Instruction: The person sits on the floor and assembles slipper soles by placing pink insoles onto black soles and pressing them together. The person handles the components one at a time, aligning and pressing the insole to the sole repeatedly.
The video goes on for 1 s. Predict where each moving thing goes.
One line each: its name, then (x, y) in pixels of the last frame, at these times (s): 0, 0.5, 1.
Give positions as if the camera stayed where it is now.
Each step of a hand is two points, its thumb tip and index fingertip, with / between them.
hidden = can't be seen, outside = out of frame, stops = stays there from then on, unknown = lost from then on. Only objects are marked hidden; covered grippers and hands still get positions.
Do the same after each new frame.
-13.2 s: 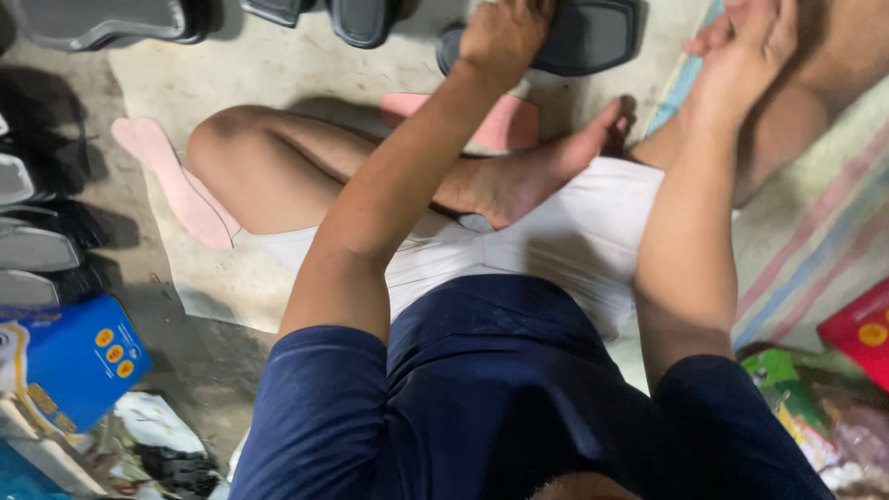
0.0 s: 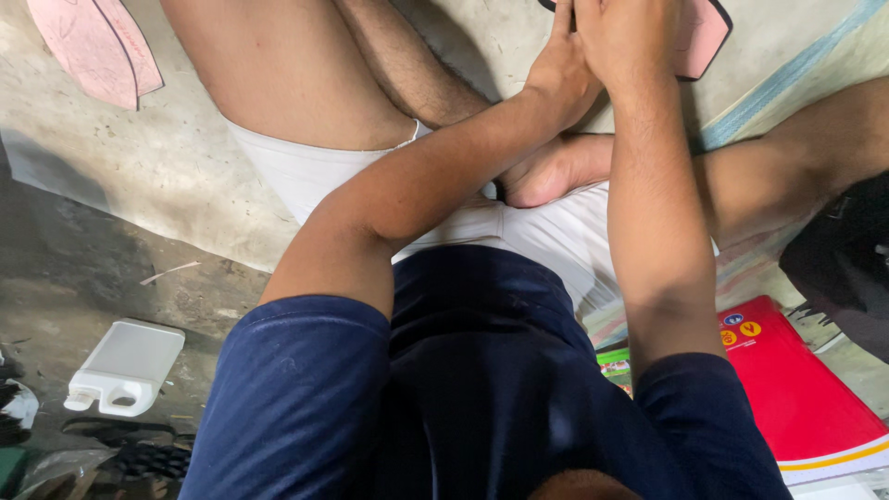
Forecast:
pink insole: (692, 33) (628, 27) (647, 48)
black sole: (708, 58) (647, 66) (655, 75)
left hand: (590, 79)/(609, 41) (594, 82)/(652, 37) (594, 86)/(661, 44)

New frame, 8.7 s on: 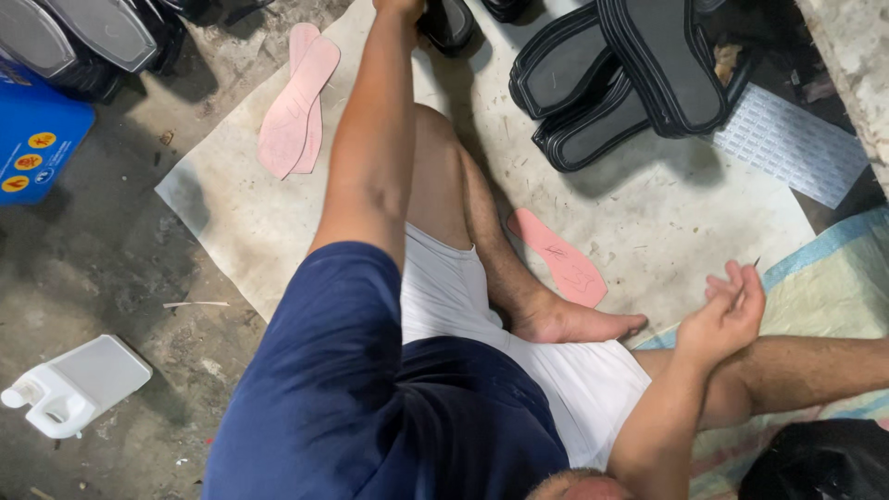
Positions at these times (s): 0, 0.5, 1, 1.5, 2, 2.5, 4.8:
stack of black soles: (447, 22) (389, 38) (385, 38) (431, 46) (769, 290) (771, 289) (755, 274)
left hand: outside (398, 4)/outside outside (471, 50)/(458, 16) (672, 252)/(712, 231) (670, 258)/(717, 226) (666, 234)/(692, 213)
right hand: (725, 291)/(749, 272) (705, 294)/(709, 282) (718, 300)/(720, 288) (759, 316)/(761, 301) (813, 351)/(812, 345) (776, 312)/(762, 316) (737, 297)/(728, 298)

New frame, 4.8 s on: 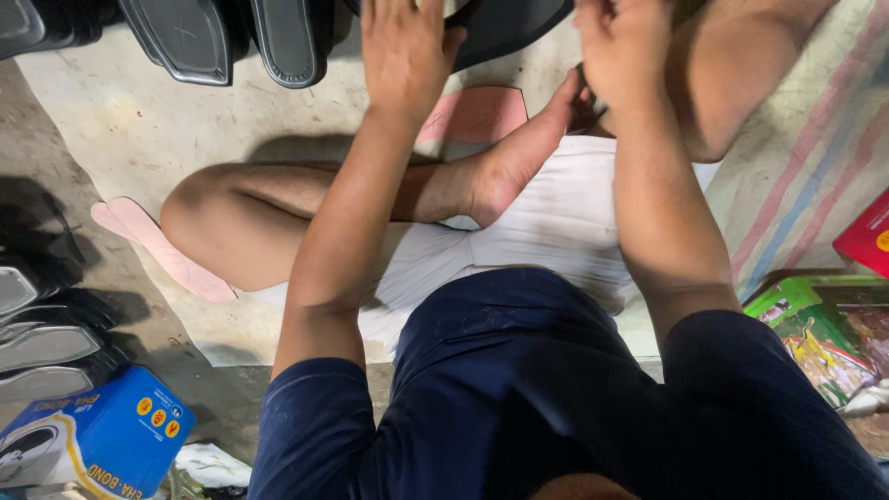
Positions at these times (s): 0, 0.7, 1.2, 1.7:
pink insole: (469, 114) (469, 114) (469, 114) (450, 30)
stack of black soles: (497, 28) (384, 76) (302, 111) (302, 111)
black sole: hidden outside (460, 48) (440, 95)
left hand: (456, 36)/outside (416, 47)/(411, 23) (420, 117)/(422, 93) (403, 70)/(404, 40)
right hand: outside/(586, 4) outside (507, 4)/(496, 8) (521, 18)/(488, 39)

